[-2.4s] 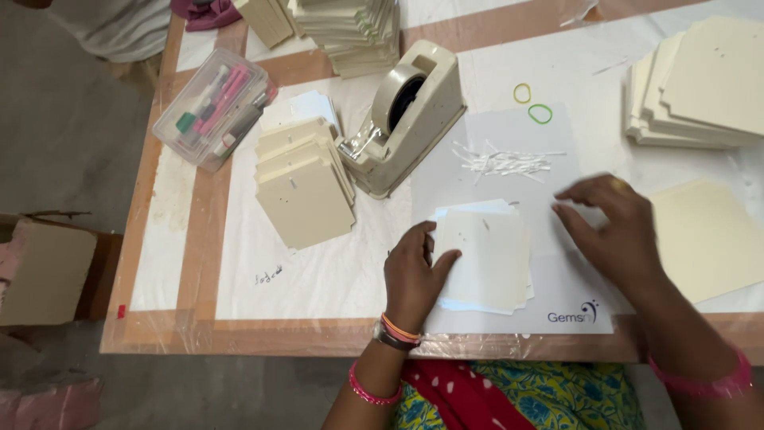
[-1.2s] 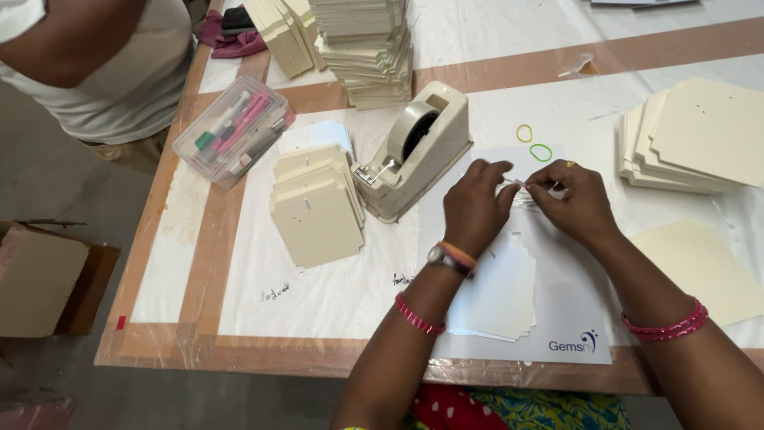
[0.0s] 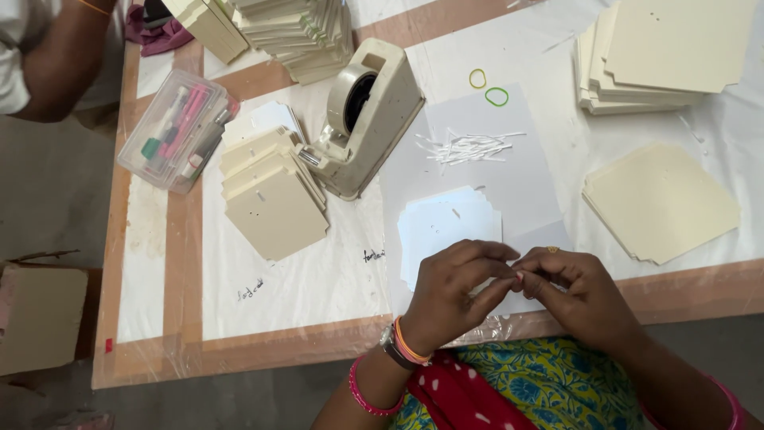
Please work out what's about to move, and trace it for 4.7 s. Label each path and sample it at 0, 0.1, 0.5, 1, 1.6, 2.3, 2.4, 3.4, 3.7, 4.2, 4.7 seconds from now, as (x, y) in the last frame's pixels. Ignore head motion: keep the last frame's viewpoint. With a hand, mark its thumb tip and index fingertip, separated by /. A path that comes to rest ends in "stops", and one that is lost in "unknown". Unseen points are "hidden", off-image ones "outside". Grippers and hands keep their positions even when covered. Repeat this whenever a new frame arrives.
cream printed card with notched corners: (660, 203) (660, 203) (660, 203) (660, 203) (660, 203) (660, 203) (660, 203) (655, 196) (654, 191) (682, 208) (608, 288)
short white cord: (517, 272) (515, 273) (511, 282) (520, 298) (523, 296) (703, 230) (703, 226) (687, 243) (681, 248) (661, 260) (640, 274)
left hand: (513, 280)/(507, 273) (511, 284)/(510, 276) (502, 280)/(503, 276) (504, 303)/(511, 284) (511, 298)/(515, 292) (639, 243)/(579, 152) (645, 250)/(577, 152) (613, 208)/(581, 161) (624, 268)/(594, 148) (633, 286)/(607, 165) (573, 316)/(575, 263)
right hand: (521, 280)/(512, 281) (523, 284)/(514, 286) (513, 303)/(505, 288) (531, 306)/(526, 299) (522, 318)/(525, 291) (702, 237)/(703, 228) (701, 236)/(703, 227) (689, 256)/(686, 248) (687, 256)/(685, 246) (745, 271)/(738, 261) (655, 283)/(651, 276)

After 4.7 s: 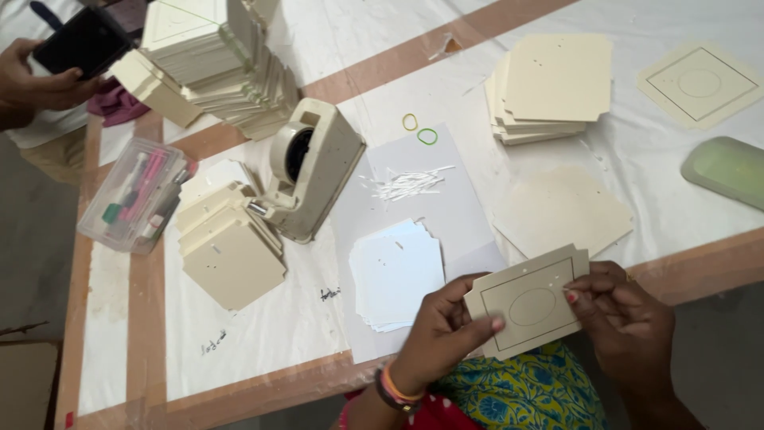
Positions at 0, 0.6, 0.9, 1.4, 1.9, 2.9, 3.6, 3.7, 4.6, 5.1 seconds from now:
cream printed card with notched corners: (530, 305) (530, 310) (535, 316) (538, 353) (526, 370) (518, 369) (522, 329) (528, 345) (472, 293) (375, 290)
short white cord: (562, 288) (534, 303) (540, 306) (548, 337) (541, 342) (532, 346) (535, 292) (534, 295) (470, 252) (376, 255)
left hand: (503, 334)/(504, 284) (511, 341)/(518, 296) (521, 350)/(529, 307) (534, 355)/(541, 338) (533, 355)/(527, 357) (522, 345)/(526, 341) (492, 351)/(494, 338) (487, 346)/(497, 328) (440, 323)/(443, 301) (391, 316)/(380, 293)
right hand: (575, 295)/(571, 289) (540, 301)/(548, 297) (541, 308)/(556, 304) (548, 347)/(568, 340) (542, 360)/(555, 353) (526, 355)/(542, 338) (572, 327)/(605, 291) (603, 317)/(641, 256) (533, 308)/(537, 283) (564, 280)/(566, 269)

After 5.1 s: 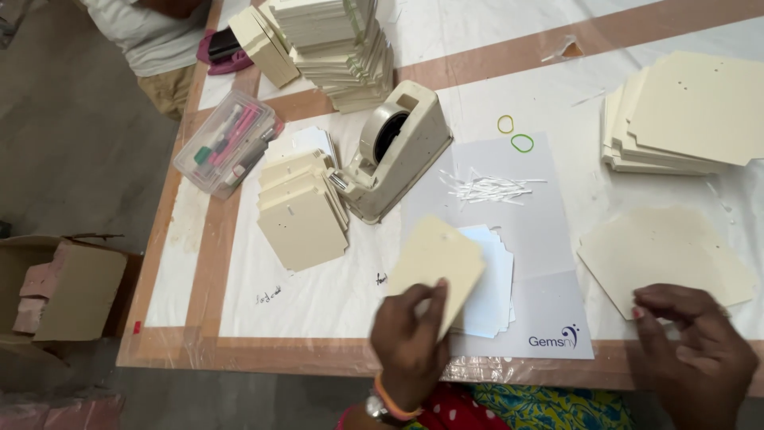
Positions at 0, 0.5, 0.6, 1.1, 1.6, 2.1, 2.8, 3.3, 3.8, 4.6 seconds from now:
cream printed card with notched corners: (436, 272) (458, 248) stops
cream printed card with notched corners: (663, 257) (663, 257) (663, 257) (663, 257) (633, 241) (509, 290) (483, 285) (475, 273) stops
short white cord: (446, 238) (467, 224) (467, 224) (467, 224) (467, 224) hidden hidden hidden hidden hidden
short white cord: hidden hidden hidden hidden hidden hidden (515, 190) (501, 243) (508, 317) (500, 337)
left hand: (445, 302)/(441, 277) (489, 304)/(457, 261) (464, 287)/(443, 254) (419, 262)/(414, 243) (381, 230)/(377, 220) (452, 307)/(449, 255) (455, 289)/(434, 265) (463, 276)/(453, 246) (478, 316)/(470, 317) (493, 339)/(492, 331)
right hand: (641, 311)/(647, 300) (617, 339)/(632, 300) (601, 335)/(625, 289) (607, 306)/(690, 240) (596, 310)/(679, 241) (517, 357)/(549, 267) (516, 198)/(517, 195) (512, 250)/(523, 243) (535, 325)/(533, 318) (510, 346)/(503, 342)

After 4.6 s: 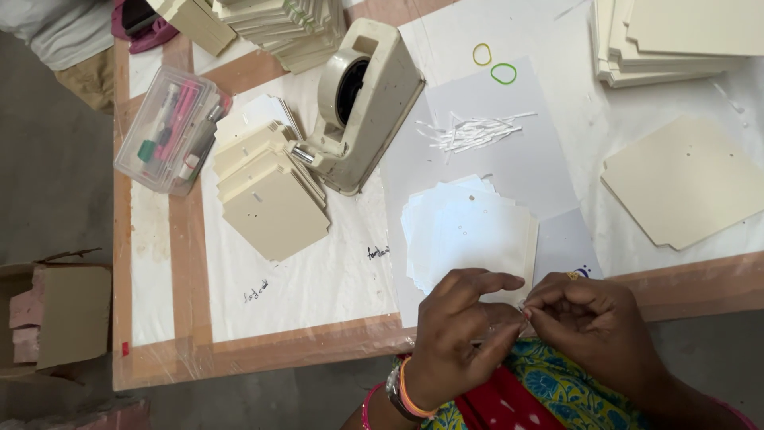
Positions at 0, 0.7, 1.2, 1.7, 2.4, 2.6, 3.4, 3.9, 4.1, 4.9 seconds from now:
cream printed card with notched corners: (483, 251) (483, 251) (483, 251) (483, 251) (502, 286) (514, 308) (551, 296) (577, 326) (579, 327) (590, 345)
short white cord: (525, 313) (518, 317) (519, 316) (523, 310) (549, 289) (568, 308) (601, 337) (614, 322) (615, 322) hidden
left hand: (520, 324)/(518, 317) (505, 323)/(505, 314) (508, 332)/(508, 302) (472, 285)/(449, 218) (458, 283)/(456, 257) (471, 290)/(443, 271) (512, 326)/(525, 304) (545, 356)/(557, 305) (546, 357)/(559, 303) (569, 415)/(586, 347)
right hand: (535, 316)/(527, 313) (519, 335)/(520, 311) (530, 329)/(530, 315) (530, 319)/(527, 308) (559, 297)/(554, 292) (578, 324)/(575, 308) (585, 343)/(600, 335) (588, 316)/(607, 303) (586, 314)/(607, 304) (587, 338)/(608, 334)

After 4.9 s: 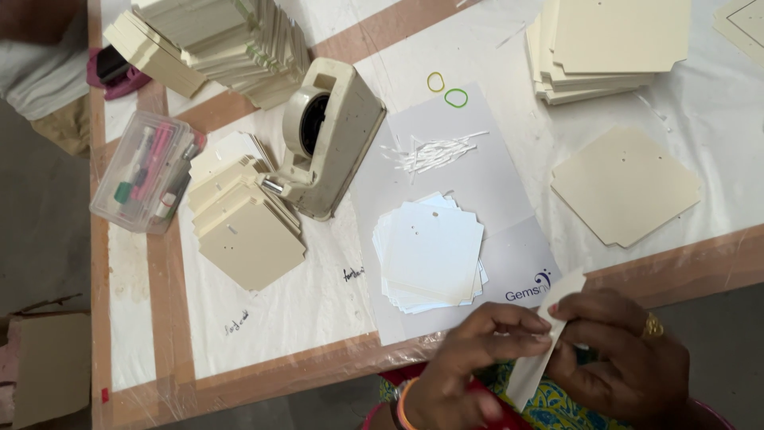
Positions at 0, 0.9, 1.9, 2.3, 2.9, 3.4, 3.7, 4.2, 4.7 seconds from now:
cream printed card with notched corners: (544, 338) (530, 349) (551, 350) (576, 358) (506, 302) (427, 248) (427, 248) (427, 248) hidden
cream card with notched corners: (625, 186) (625, 186) (625, 186) (625, 186) (625, 186) (625, 186) (626, 179) (473, 265) (458, 252)
short white cord: hidden (548, 350) (555, 331) (571, 340) (485, 266) (435, 223) (435, 223) hidden hidden
left hand: (530, 408)/(542, 341) (531, 342)/(521, 344) (539, 328)/(536, 325) (538, 332)/(526, 289) (487, 307)/(486, 300) (417, 251)/(378, 224) (438, 261)/(405, 229) (448, 276)/(440, 252) (400, 251)/(383, 241)
right hand: (552, 333)/(570, 327) (528, 346)/(543, 335) (545, 324)/(555, 320) (617, 340)/(594, 314) (536, 306)/(546, 277) (598, 233)/(658, 155) (603, 233)/(676, 142) (485, 330)/(512, 235) (484, 155)/(480, 149)

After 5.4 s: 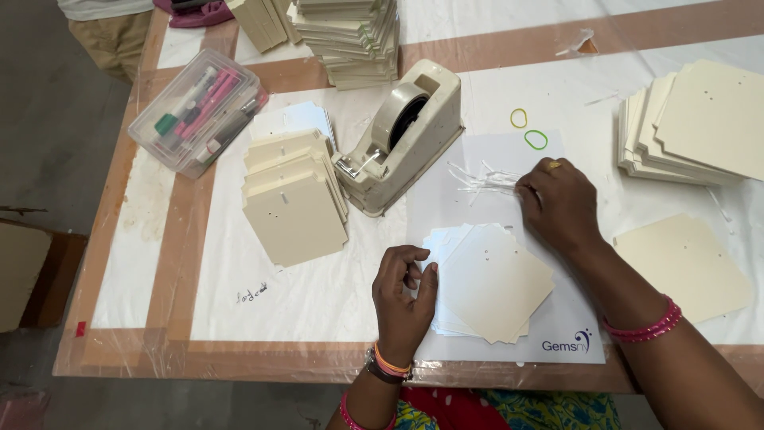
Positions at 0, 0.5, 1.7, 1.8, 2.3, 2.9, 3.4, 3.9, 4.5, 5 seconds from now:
cream card with notched corners: (495, 282) (495, 282) (495, 282) (495, 282) (495, 282) (495, 282) (495, 282) (495, 282) (495, 282) (481, 264)
short white cord: (513, 189) (522, 195) (532, 360) (533, 361) (524, 401) (528, 414) (527, 381) (524, 385) (525, 360) (546, 289)
left hand: (435, 264)/(428, 260) (446, 266)/(441, 254) (529, 404)/(523, 393) (529, 408)/(513, 380) (499, 392)/(503, 382) (514, 411)/(512, 408) (515, 392)/(510, 388) (516, 404)/(513, 377) (514, 373)/(510, 365) (482, 313)/(426, 244)
right hand: (520, 187)/(522, 190) (535, 210)/(528, 212) (543, 356)/(532, 356) (547, 355)/(538, 354) (543, 382)/(531, 396) (535, 391)/(524, 403) (522, 396)/(526, 365) (536, 387)/(530, 377) (538, 362)/(534, 344) (550, 292)/(549, 287)

